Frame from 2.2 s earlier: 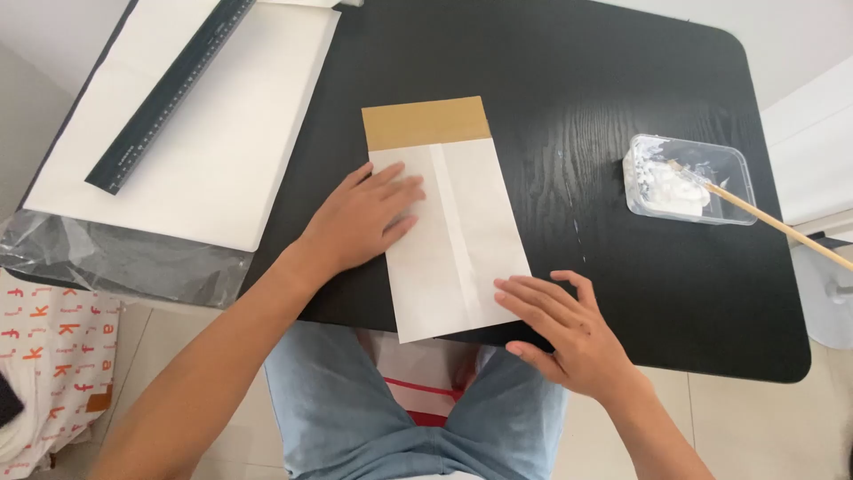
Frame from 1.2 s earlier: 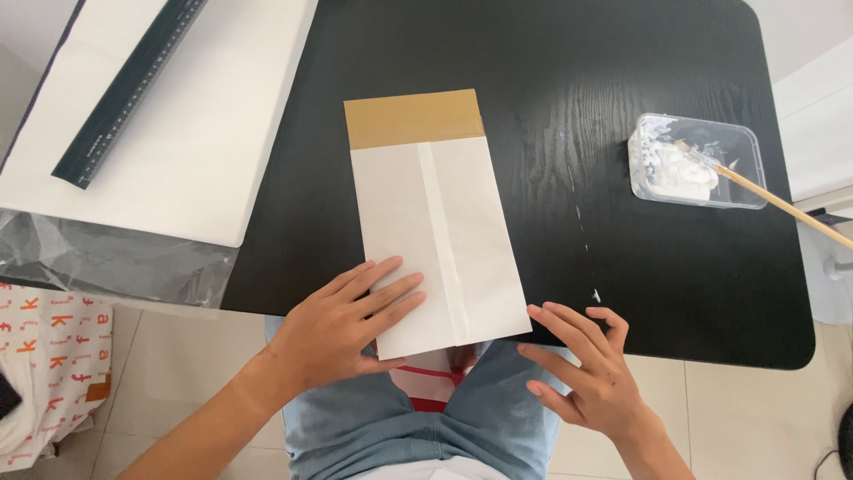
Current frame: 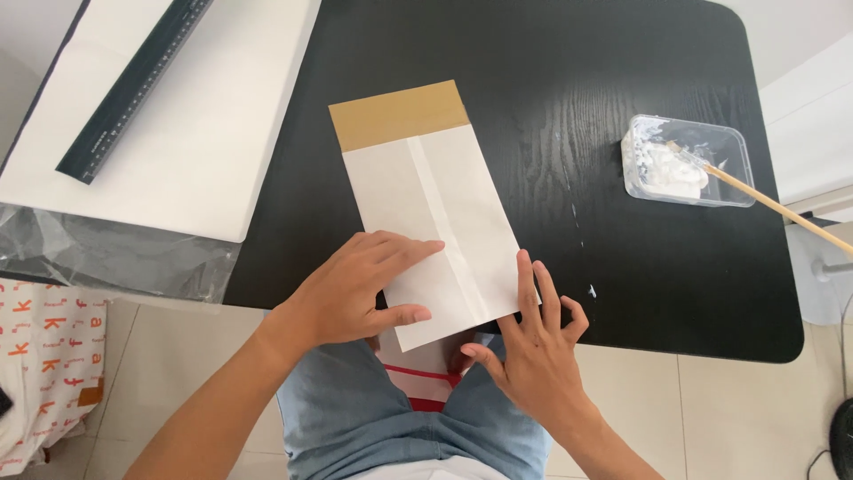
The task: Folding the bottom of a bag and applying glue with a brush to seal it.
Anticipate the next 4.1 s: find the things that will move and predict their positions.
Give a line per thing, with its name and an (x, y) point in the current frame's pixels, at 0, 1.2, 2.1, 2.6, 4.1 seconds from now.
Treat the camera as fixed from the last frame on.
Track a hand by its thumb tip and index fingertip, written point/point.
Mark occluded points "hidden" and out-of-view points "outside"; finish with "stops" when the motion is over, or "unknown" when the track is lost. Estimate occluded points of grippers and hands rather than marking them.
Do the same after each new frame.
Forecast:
white paper bag with brown cardboard insert: (429, 216) (412, 197) (427, 200) (420, 201) (420, 202)
left hand: (430, 314)/(441, 249) (421, 274)/(432, 239) (410, 249)/(416, 247) (415, 260)/(412, 248) (450, 246)/(455, 242)
right hand: (465, 347)/(489, 289) (459, 284)/(487, 232) (502, 251)/(488, 224) (481, 247)/(474, 238) (471, 247)/(461, 232)

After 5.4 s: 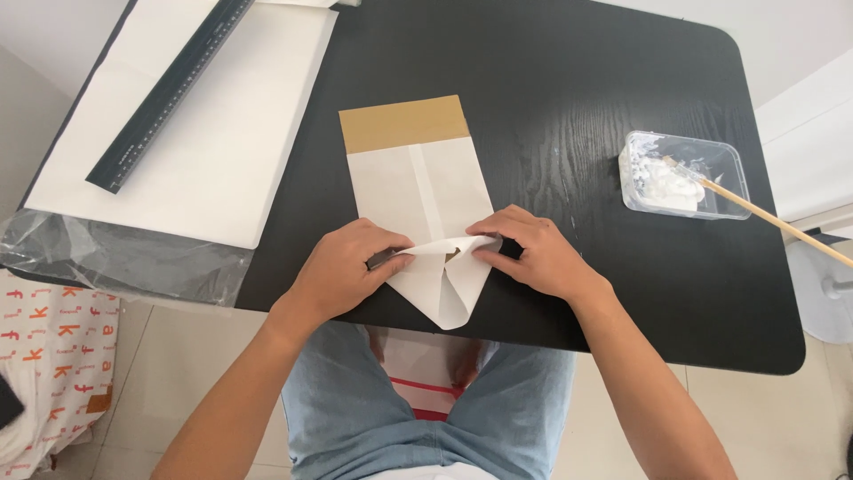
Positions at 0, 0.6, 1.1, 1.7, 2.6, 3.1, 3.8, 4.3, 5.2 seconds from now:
left hand: (407, 257)/(409, 245) (399, 279)/(405, 244) (413, 266)/(414, 252) (426, 246)/(415, 246) (422, 259)/(416, 241) (425, 242)/(412, 226) (414, 232)/(409, 230) (423, 227)/(418, 198) (432, 207)/(438, 189)
right hand: (479, 254)/(469, 234) (470, 251)/(467, 240) (467, 257)/(462, 242) (457, 256)/(449, 220) (454, 262)/(448, 228) (461, 248)/(454, 209) (461, 245)/(460, 223) (463, 234)/(470, 195) (463, 230)/(471, 185)

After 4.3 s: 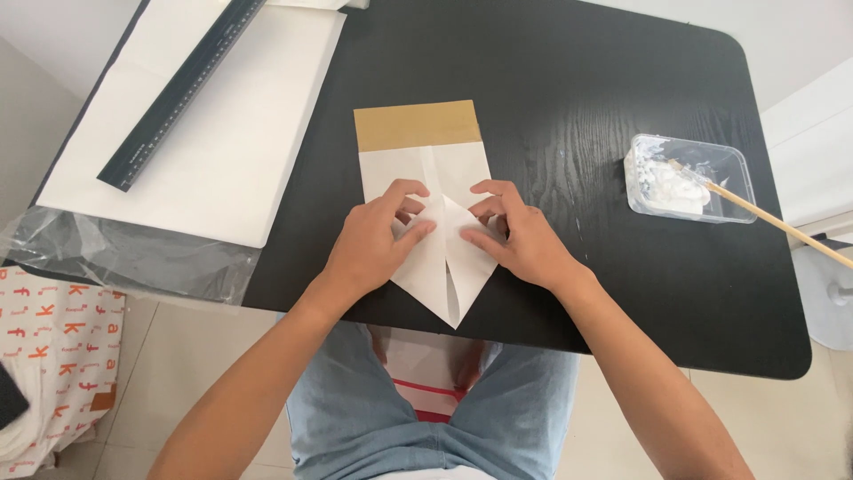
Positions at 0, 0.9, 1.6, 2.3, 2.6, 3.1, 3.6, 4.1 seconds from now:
left hand: (429, 226)/(424, 197) (439, 207)/(445, 188) (438, 191)/(435, 202) (440, 193)/(439, 192) (442, 190)/(442, 192) (438, 170)/(441, 176) (370, 217)/(390, 209) (371, 225)/(391, 217)
right hand: (469, 234)/(476, 196) (469, 230)/(477, 185) (470, 232)/(483, 183) (472, 232)/(484, 183) (474, 230)/(484, 183) (483, 219)/(480, 190) (446, 200)/(444, 194) (448, 194)/(444, 193)

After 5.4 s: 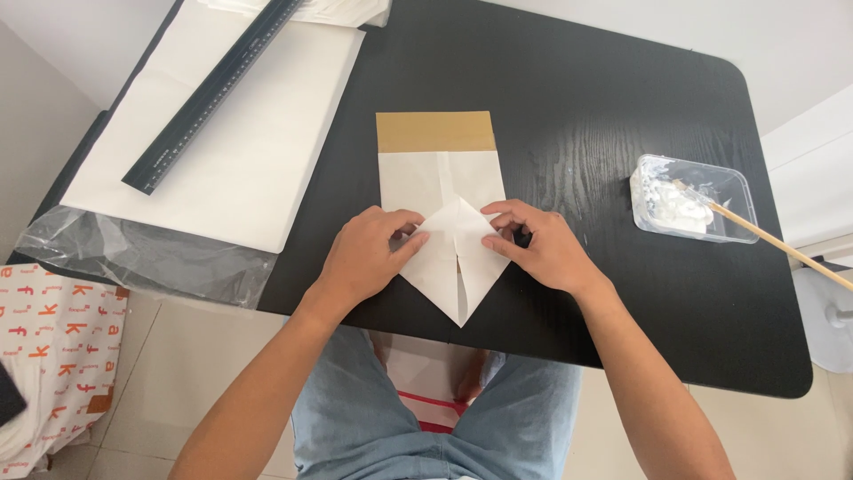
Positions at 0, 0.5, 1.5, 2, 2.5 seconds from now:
wooden-handled glue brush: (773, 240) (773, 240) (780, 242) (795, 219) (772, 174)
left hand: (423, 233)/(423, 225) (476, 239)/(463, 196) (454, 244)/(448, 208) (458, 251)/(452, 208) (459, 259)/(456, 205)
right hand: (488, 241)/(484, 212) (497, 231)/(492, 206) (798, 262)/(771, 280) outside/(845, 232) (850, 157)/(831, 164)

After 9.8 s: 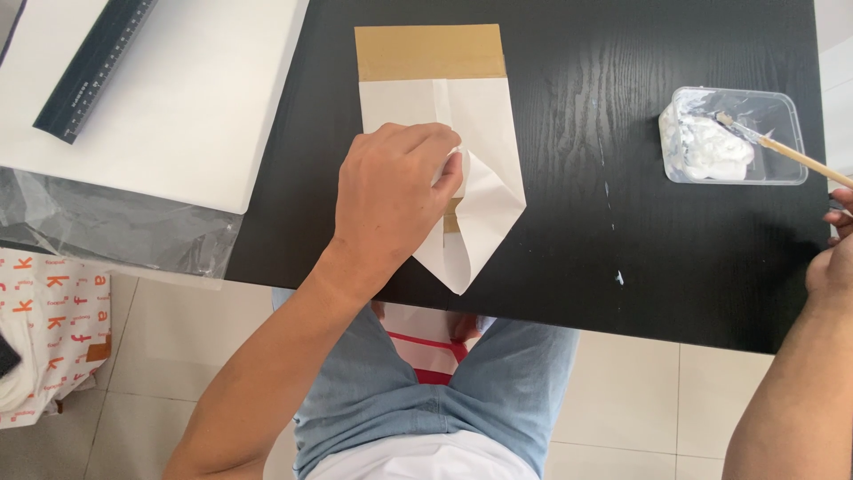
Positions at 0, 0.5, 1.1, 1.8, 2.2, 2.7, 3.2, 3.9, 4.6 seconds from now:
wooden-handled glue brush: (806, 161) (808, 160) (806, 159) (807, 162) (819, 176) (826, 180) stops
left hand: (447, 154)/(450, 153) (452, 149)/(456, 143) (456, 146)/(449, 156) (460, 151)/(451, 161) (458, 156)/(452, 167) (460, 162)/(452, 159) (473, 184)/(469, 158) (428, 424)/(446, 410) (370, 302)/(377, 273)
right hand: outside/(840, 184) outside/(842, 183) outside/(840, 183) outside/(837, 183) outside/(838, 192) (847, 216)/(820, 214) (814, 247)/(795, 238) (737, 263)/(725, 241) (673, 266)/(659, 241)

